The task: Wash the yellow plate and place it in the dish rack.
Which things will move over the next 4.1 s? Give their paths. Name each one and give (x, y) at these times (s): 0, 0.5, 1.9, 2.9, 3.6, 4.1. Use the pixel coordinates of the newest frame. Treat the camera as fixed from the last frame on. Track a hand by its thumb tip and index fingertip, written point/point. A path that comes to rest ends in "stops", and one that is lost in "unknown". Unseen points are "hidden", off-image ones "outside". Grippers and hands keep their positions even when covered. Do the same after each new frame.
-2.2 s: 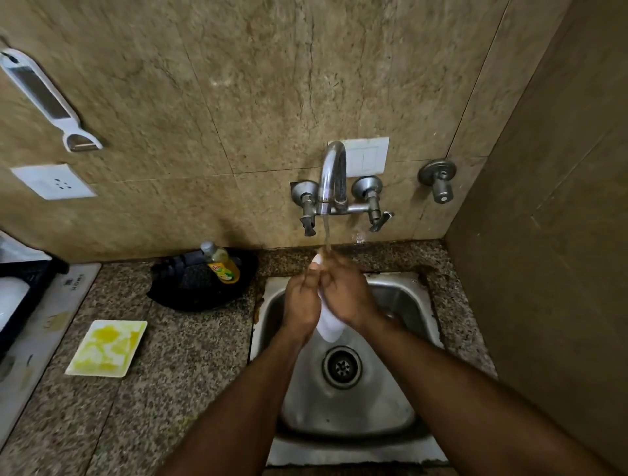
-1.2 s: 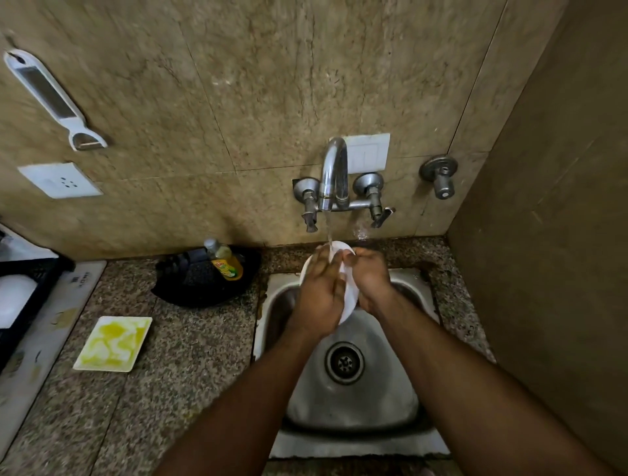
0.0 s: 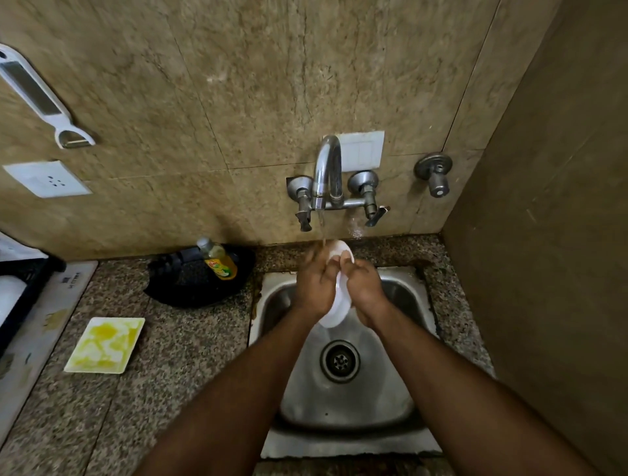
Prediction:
round yellow-rimmed plate with white underside: (339, 287) (323, 292) (351, 265) (333, 271) (330, 271) (329, 268)
left hand: (336, 256)/(334, 245) (334, 258)/(333, 257) (321, 268)/(315, 249) (302, 260)/(314, 271) (300, 269)/(307, 267) (301, 263)/(306, 262)
right hand: (345, 252)/(333, 264) (332, 245)/(324, 257) (378, 277)/(381, 265) (351, 312)/(319, 289) (369, 244)/(368, 236) (362, 236)/(389, 196)

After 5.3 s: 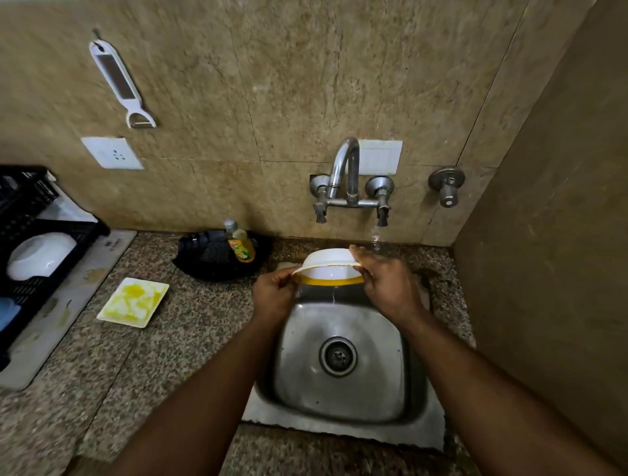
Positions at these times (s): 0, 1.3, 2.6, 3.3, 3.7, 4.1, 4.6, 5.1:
round yellow-rimmed plate with white underside: (331, 267) (319, 285) (288, 285) outside outside outside outside outside
left hand: (299, 278)/(304, 270) (295, 317)/(282, 298) (251, 320)/(251, 301) outside outside outside outside outside
right hand: (362, 271)/(352, 247) (345, 286)/(343, 284) (319, 288)/(314, 284) (40, 232)/(39, 233) outside outside outside outside/(18, 217)

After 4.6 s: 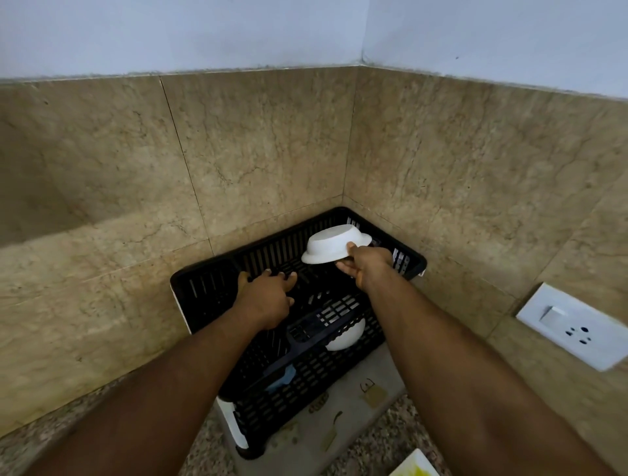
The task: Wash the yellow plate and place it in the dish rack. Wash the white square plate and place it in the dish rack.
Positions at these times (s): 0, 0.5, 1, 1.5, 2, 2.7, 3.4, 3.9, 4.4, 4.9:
white square plate: (416, 466) (416, 466) outside outside outside outside outside outside outside outside
left hand: (290, 297)/(295, 270) (354, 343)/(347, 325) outside outside outside unknown
right hand: (345, 247)/(347, 252) (391, 320)/(392, 323) outside outside unknown

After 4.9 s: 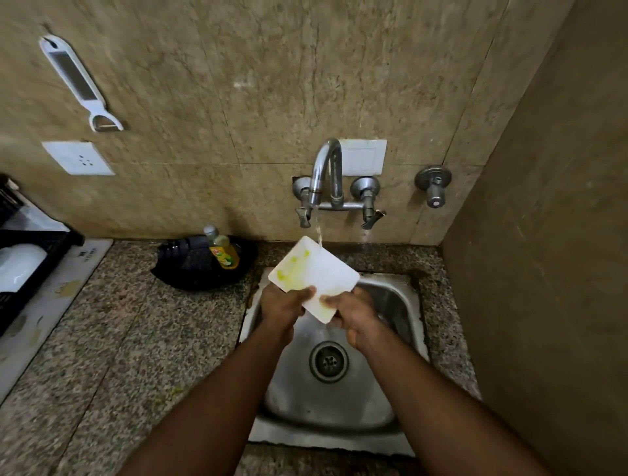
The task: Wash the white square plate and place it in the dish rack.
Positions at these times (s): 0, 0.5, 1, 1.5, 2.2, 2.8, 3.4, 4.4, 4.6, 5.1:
white square plate: (314, 278) (336, 279) (338, 288) (334, 280) (330, 278) (323, 277) (311, 270) (320, 276) (331, 274) (316, 277)
left hand: (313, 292)/(302, 279) (349, 293)/(342, 264) (330, 284)/(302, 265) (317, 276)/(294, 257) (320, 268)/(316, 267) (291, 262)/(303, 266) (282, 252)/(293, 258) (295, 247)/(321, 260) (305, 263)/(319, 270) (290, 261)/(297, 266)
right hand: (320, 298)/(328, 286) (354, 290)/(353, 278) (352, 291)/(351, 282) (349, 286)/(352, 275) (352, 280)/(368, 262) (303, 299)/(298, 274) (311, 296)/(316, 265) (332, 313)/(331, 272) (315, 307)/(318, 271) (328, 264)/(341, 251)

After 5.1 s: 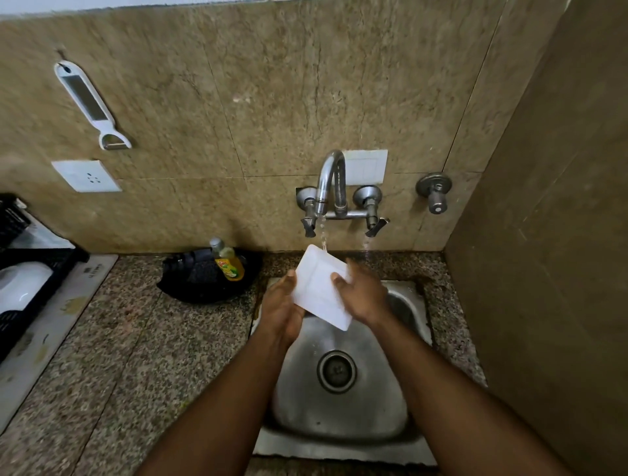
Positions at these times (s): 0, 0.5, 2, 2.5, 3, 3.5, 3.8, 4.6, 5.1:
white square plate: (324, 287) (330, 277) (330, 269) (323, 290) (329, 278) (328, 279) (322, 275) (329, 287) (326, 282)
left hand: (298, 271)/(305, 276) (299, 280)/(301, 274) (314, 280)/(314, 278) (303, 257)/(321, 280) (305, 274)/(307, 270) (308, 273)/(311, 266) (304, 271)/(307, 260) (314, 273)/(315, 270) (310, 272)/(307, 266)
right hand: (335, 273)/(347, 260) (353, 273)/(354, 266) (343, 269)/(349, 261) (347, 311)/(337, 302) (373, 249)/(373, 247) (385, 230)/(376, 234) (386, 230)/(376, 235) (378, 236)/(383, 220) (344, 278)/(341, 279)

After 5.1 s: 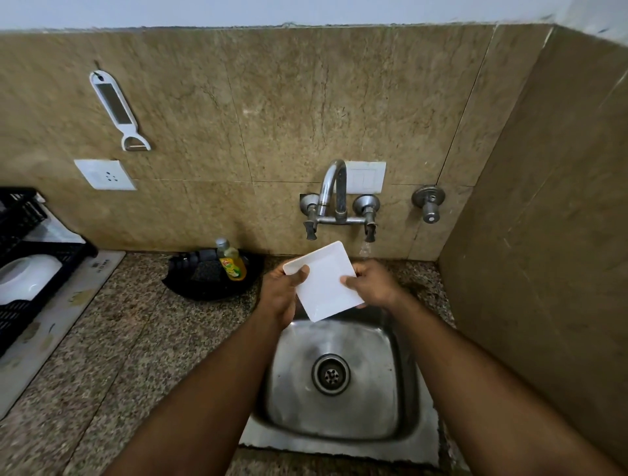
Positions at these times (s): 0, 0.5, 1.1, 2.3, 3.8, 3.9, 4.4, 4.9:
white square plate: (325, 281) (322, 293) (276, 307) outside outside outside outside outside
left hand: (310, 271)/(308, 265) (299, 303)/(300, 295) (249, 322)/(251, 317) outside outside outside outside outside
right hand: (342, 278)/(339, 279) (347, 283)/(346, 284) (293, 295)/(296, 296) outside outside outside outside outside

